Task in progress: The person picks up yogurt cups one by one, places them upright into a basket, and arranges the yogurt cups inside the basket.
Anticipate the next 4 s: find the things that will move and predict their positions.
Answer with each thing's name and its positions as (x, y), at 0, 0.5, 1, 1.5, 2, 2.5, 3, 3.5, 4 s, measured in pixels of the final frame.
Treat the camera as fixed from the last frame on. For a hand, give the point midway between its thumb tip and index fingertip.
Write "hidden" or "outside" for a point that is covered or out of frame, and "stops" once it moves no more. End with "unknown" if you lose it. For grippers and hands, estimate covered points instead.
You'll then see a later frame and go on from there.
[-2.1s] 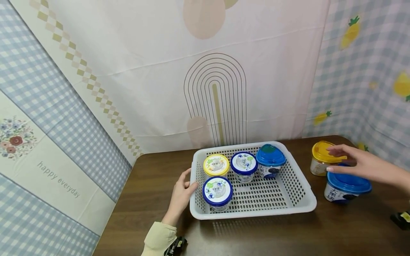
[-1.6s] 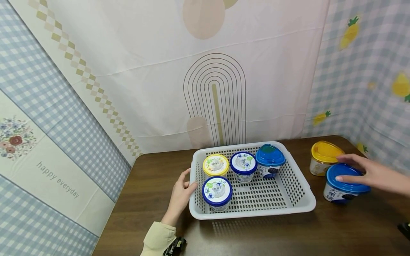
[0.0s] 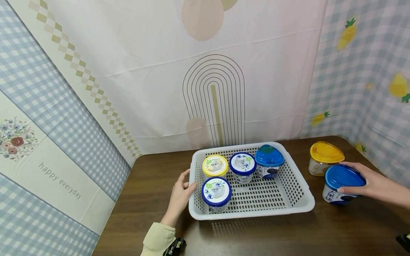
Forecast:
yogurt cup with blue triangular lid: (343, 185) (343, 186) (343, 184) (344, 173) (342, 163) (323, 154) (306, 155) (291, 158) (286, 161)
right hand: (342, 174) (342, 175) (341, 172) (342, 162) (340, 152) (320, 145) (304, 146) (288, 150) (282, 153)

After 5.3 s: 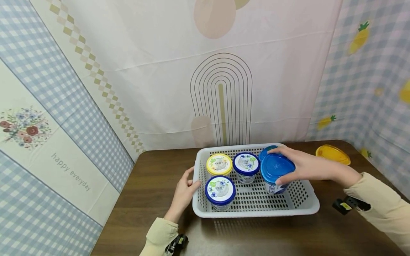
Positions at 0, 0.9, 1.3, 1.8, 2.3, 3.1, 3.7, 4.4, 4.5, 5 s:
yogurt cup with blue triangular lid: (277, 174) (263, 182) (258, 185) (254, 187) stops
right hand: (273, 165) (259, 175) (255, 177) (251, 179) (250, 179) (250, 180) (261, 164) (293, 142) (297, 140) (311, 133)

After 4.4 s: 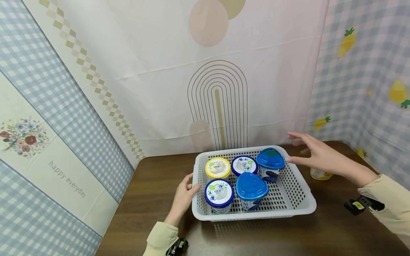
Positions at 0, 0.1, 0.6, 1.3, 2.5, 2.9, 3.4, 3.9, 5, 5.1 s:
yogurt cup with yellow triangular lid: (323, 171) (323, 171) (323, 171) (323, 171) (325, 161) (324, 161) (322, 150) (313, 144) (296, 154) (296, 155)
right hand: (289, 146) (292, 144) (307, 137) (319, 133) (323, 152) (322, 152) (322, 141) (314, 135) (295, 146) (294, 148)

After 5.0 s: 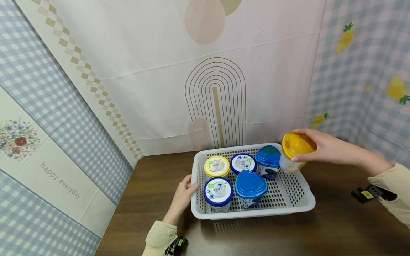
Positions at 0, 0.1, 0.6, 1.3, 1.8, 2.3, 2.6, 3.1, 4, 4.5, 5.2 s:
yogurt cup with yellow triangular lid: (296, 152) (296, 153) (292, 160) (286, 169) (282, 176) (281, 179) (280, 182) (279, 185) stops
right hand: (294, 144) (294, 145) (289, 153) (282, 162) (278, 168) (277, 172) (277, 175) (275, 178) stops

